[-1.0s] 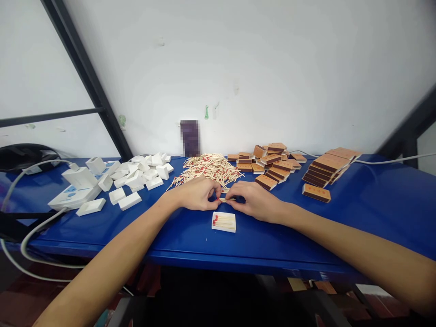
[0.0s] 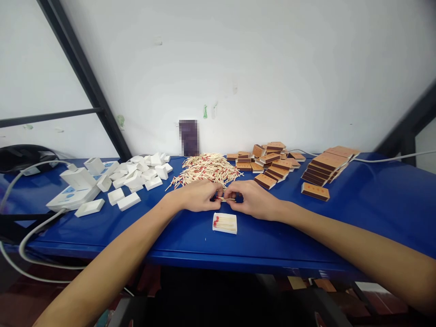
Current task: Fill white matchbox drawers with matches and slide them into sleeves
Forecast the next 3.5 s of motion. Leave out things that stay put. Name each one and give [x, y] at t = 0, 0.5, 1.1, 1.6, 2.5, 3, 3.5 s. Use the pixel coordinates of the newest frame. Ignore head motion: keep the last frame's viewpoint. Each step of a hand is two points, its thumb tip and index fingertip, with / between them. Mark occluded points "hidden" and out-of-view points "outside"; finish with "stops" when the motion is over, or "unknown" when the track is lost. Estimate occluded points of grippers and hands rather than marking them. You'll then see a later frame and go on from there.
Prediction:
small bunch of red-tipped matches: [226, 200] [227, 197] [227, 198] [226, 195] [223, 219] [223, 215] [222, 213]
left hand: [216, 204]/[216, 201] [220, 201]/[218, 199] [220, 202]/[217, 201] [219, 200]/[216, 199] [218, 230]/[214, 220] [217, 224]/[217, 210] [219, 210]/[223, 207]
right hand: [229, 201]/[226, 202] [231, 200]/[227, 200] [230, 199]/[226, 200] [228, 197]/[225, 197] [230, 222]/[227, 225] [230, 218]/[229, 221] [227, 216]/[225, 218]

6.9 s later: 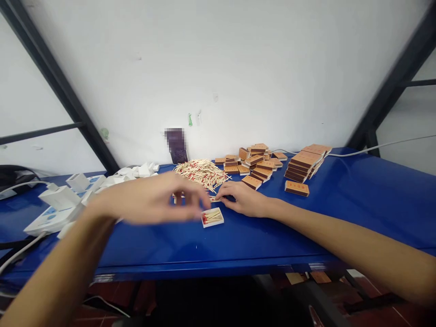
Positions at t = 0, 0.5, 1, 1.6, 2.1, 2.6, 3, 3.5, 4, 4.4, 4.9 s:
right hand: [223, 199]/[216, 202] [224, 198]/[217, 200] [223, 200]/[217, 203] [222, 201]/[218, 205] [221, 202]/[216, 205] [224, 199]/[222, 202] [228, 195]/[220, 198] [230, 194]/[216, 199] [228, 195]/[217, 201] [228, 193]/[222, 192] [225, 197]/[221, 198]

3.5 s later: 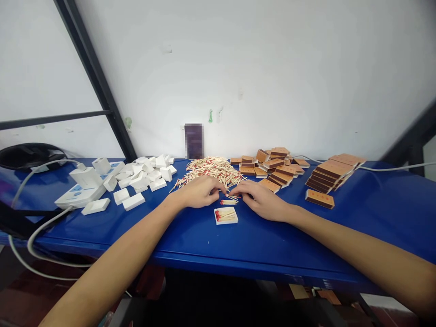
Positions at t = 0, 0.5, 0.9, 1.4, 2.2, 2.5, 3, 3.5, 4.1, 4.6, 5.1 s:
left hand: [216, 194]/[227, 196] [217, 194]/[226, 195] [217, 194]/[227, 195] [217, 195]/[226, 195] [225, 195]/[226, 198] [224, 195]/[226, 197] [222, 195]/[227, 197] [219, 195]/[227, 196] stops
right hand: [243, 194]/[228, 197] [242, 195]/[229, 200] [242, 193]/[235, 191] [238, 197]/[234, 197] [233, 197]/[233, 194] [233, 198]/[233, 193] [232, 199]/[233, 194] [238, 194]/[234, 195] [238, 195]/[237, 198] [243, 195]/[237, 197] [242, 194]/[235, 196]

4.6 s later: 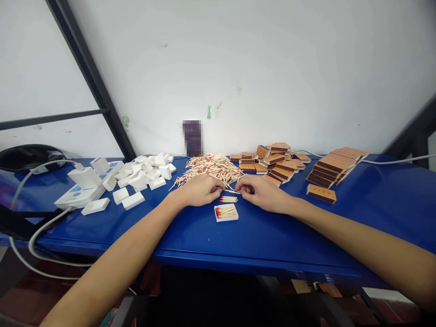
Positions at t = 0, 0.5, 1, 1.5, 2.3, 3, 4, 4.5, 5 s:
right hand: [243, 192]/[237, 194] [242, 191]/[235, 193] [242, 191]/[235, 192] [241, 192]/[234, 193] [240, 192]/[234, 191] [241, 190]/[233, 191] [239, 193]/[234, 195] [237, 195]/[228, 197] [234, 199]/[231, 200]

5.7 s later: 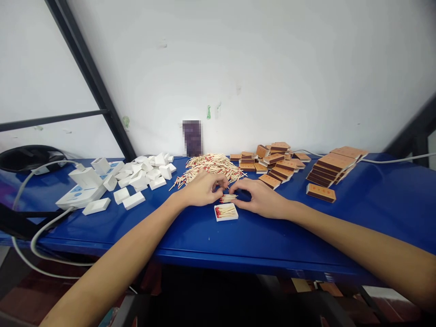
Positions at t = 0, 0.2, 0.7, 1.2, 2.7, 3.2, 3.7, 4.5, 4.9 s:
small bunch of red-tipped matches: [228, 198] [228, 198] [228, 197] [229, 195] [232, 196] [227, 208] [227, 204] hidden hidden
left hand: [220, 191]/[226, 192] [223, 193]/[224, 194] [231, 200]/[225, 196] [228, 197]/[223, 195] [228, 204]/[220, 204] [226, 226]/[216, 209] [226, 219]/[219, 205] [230, 209]/[218, 205] [230, 206]/[217, 204]
right hand: [232, 200]/[230, 197] [232, 199]/[229, 198] [232, 196]/[230, 198] [232, 196]/[231, 197] [235, 199]/[231, 199] [231, 209]/[229, 212] [232, 201]/[226, 202] [234, 199]/[232, 202] [230, 202]/[227, 202]

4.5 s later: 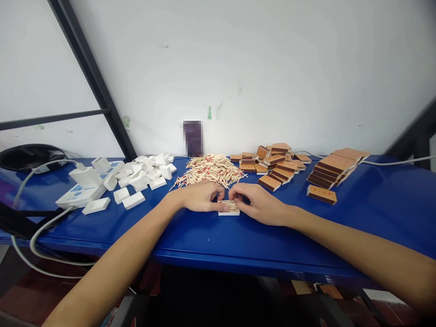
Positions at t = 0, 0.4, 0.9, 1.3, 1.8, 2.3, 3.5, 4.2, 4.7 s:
a few red-tipped matches: hidden hidden hidden hidden hidden [226, 186] [230, 187] [228, 198] [228, 199]
left hand: [230, 209]/[218, 205] [230, 206]/[218, 204] [215, 181]/[210, 189] [210, 183]/[212, 184] [222, 184]/[226, 181] [223, 184]/[223, 184] [227, 188]/[231, 179] [220, 183]/[218, 185] [222, 186]/[215, 184]
right hand: [235, 200]/[232, 203] [230, 203]/[227, 203] [233, 212]/[228, 200] [233, 216]/[229, 205] [235, 192]/[224, 193] [234, 194]/[224, 193] [234, 189]/[234, 189] [232, 199]/[231, 203] [233, 198]/[233, 202]

